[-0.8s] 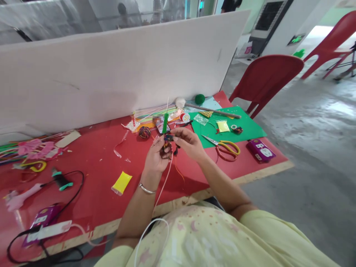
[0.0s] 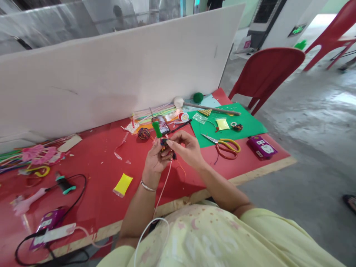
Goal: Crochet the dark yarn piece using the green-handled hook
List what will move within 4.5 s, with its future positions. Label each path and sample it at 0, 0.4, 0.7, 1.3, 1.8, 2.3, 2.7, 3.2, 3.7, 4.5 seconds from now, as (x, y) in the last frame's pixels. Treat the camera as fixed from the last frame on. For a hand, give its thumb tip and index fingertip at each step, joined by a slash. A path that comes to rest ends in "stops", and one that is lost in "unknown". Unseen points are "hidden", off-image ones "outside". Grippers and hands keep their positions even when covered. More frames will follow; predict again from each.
green-handled crochet hook: (157, 130) (159, 131) (158, 132) (160, 132) (162, 132) (174, 135) (172, 133) (171, 133) (171, 135) (169, 139)
dark yarn crochet piece: (166, 146) (166, 147) (165, 148) (166, 148) (167, 149) (167, 153) (173, 152) (169, 152) (168, 154) (169, 155)
left hand: (164, 141)/(162, 144) (164, 141)/(162, 143) (164, 142)/(162, 144) (165, 142)/(163, 145) (165, 144)/(164, 145) (170, 147)/(169, 148) (167, 147)/(166, 150) (166, 148)/(165, 152) (166, 150)/(166, 151) (164, 151)/(165, 153)
right hand: (169, 141)/(172, 143) (168, 142)/(172, 143) (167, 142)/(171, 144) (167, 143)/(170, 144) (169, 143)/(166, 140) (172, 145)/(173, 146) (175, 145)/(173, 143) (172, 148)/(172, 144) stops

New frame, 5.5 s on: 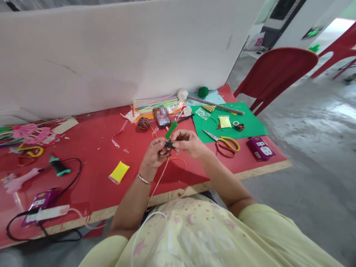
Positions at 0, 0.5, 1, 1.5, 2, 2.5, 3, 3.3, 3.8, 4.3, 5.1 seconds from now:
green-handled crochet hook: (171, 131) (173, 131) (176, 134) (180, 133) (186, 139) (187, 142) (187, 137) (188, 134) (191, 134) (189, 152) (196, 143)
dark yarn crochet piece: (169, 147) (169, 147) (168, 147) (169, 147) (173, 146) (173, 141) (175, 147) (178, 148) (181, 153) (172, 145) (176, 156)
left hand: (166, 142)/(166, 144) (166, 142)/(166, 143) (166, 140)/(165, 144) (167, 139)/(167, 144) (170, 140)/(168, 145) (168, 137)/(166, 130) (172, 144)/(172, 139) (174, 149)/(175, 144) (173, 150)/(177, 144) (170, 139)/(169, 132) (171, 152)/(176, 148)
right hand: (173, 145)/(173, 140) (172, 143)/(173, 139) (171, 142)/(172, 140) (171, 141)/(173, 139) (173, 140)/(173, 141) (179, 134)/(176, 144) (180, 131)/(180, 144) (180, 136)/(181, 144) (182, 137)/(180, 143) (177, 145)/(173, 146) (184, 150)/(187, 154)

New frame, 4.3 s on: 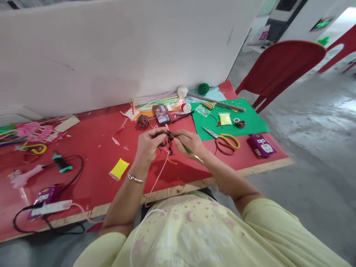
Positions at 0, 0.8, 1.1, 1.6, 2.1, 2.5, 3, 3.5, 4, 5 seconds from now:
green-handled crochet hook: (187, 148) (194, 139) (190, 140) (190, 143) (188, 143) (189, 143) (193, 145) (194, 145) (200, 144) (199, 145)
dark yarn crochet piece: (170, 142) (175, 153) (170, 150) (175, 147) (175, 145) (172, 143) (174, 149) (171, 150) (169, 154) (172, 151)
left hand: (168, 135)/(167, 129) (170, 149)/(174, 145) (170, 141)/(173, 133) (177, 141)/(175, 131) (175, 137)/(170, 127) (173, 141)/(173, 136) (173, 145)/(174, 140) (171, 147)/(173, 140) (170, 150)/(174, 146) (171, 147)/(173, 143)
right hand: (175, 142)/(171, 142) (182, 146)/(185, 151) (182, 135)/(180, 144) (185, 135)/(178, 145) (180, 137)/(177, 145) (180, 141)/(178, 143) (182, 147)/(179, 146) (183, 148)/(180, 145) (188, 149)/(186, 150) (187, 147)/(184, 147)

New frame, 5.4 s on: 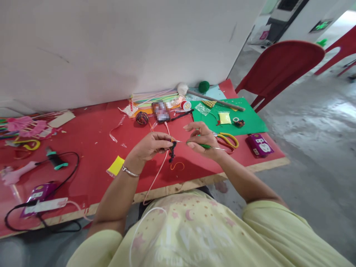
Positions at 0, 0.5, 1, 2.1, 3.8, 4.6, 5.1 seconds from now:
green-handled crochet hook: (201, 145) (196, 146) (192, 149) (190, 147) hidden (189, 144) (194, 144)
left hand: (173, 145)/(174, 142) (174, 145)/(175, 140) (177, 142)/(177, 132) (175, 139)/(173, 128) (175, 145)/(178, 138) (173, 139)/(173, 134) (169, 142)/(169, 138)

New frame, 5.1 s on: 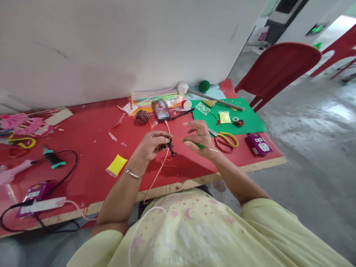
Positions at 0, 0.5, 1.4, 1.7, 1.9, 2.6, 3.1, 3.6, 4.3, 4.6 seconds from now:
green-handled crochet hook: (196, 143) (193, 139) (188, 141) (187, 142) (188, 139) (191, 134) (190, 138) (189, 146) (186, 146) (196, 136)
dark yarn crochet piece: (171, 146) (176, 146) (179, 146) (176, 146) (181, 149) (188, 145) (189, 143) (176, 136) (172, 137) (185, 145)
left hand: (171, 141)/(171, 137) (179, 141)/(180, 133) (176, 137)/(172, 127) (175, 138)/(170, 126) (176, 141)/(174, 129) (176, 142)/(177, 131) (172, 142)/(174, 133) (173, 135)/(171, 125) (168, 138)/(169, 130) (171, 141)/(172, 136)
right hand: (184, 145)/(182, 144) (186, 132)/(177, 134) (186, 133)/(177, 140) (180, 135)/(176, 143) (182, 131)/(176, 139) (183, 128)/(184, 140) (185, 131)/(184, 140) (180, 139)/(177, 141) (177, 147)/(173, 143) (185, 136)/(181, 144)

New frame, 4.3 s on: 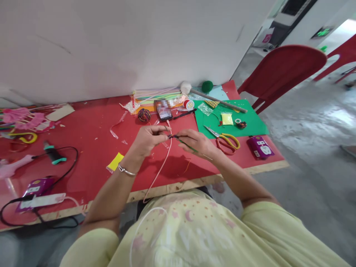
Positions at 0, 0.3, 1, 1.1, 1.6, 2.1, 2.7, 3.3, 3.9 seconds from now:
green-handled crochet hook: (189, 146) (199, 137) (190, 145) (190, 145) (192, 144) (194, 147) (201, 141) (198, 138) (201, 142)
dark yarn crochet piece: (174, 137) (187, 145) (177, 141) (177, 139) (173, 145) (170, 144) (172, 147) (180, 144) (178, 145)
left hand: (171, 138)/(172, 130) (173, 141)/(175, 136) (178, 134)/(175, 123) (179, 133)/(174, 121) (173, 138)/(175, 128) (171, 138)/(173, 130) (172, 142)/(175, 133) (177, 141)/(178, 132) (175, 138)/(175, 129)
right hand: (180, 147)/(175, 143) (188, 137)/(183, 144) (185, 137)/(179, 143) (182, 139)/(178, 142) (181, 145)/(179, 140) (183, 145)/(182, 143) (191, 139)/(187, 147) (191, 133)/(184, 142) (191, 139)/(184, 145)

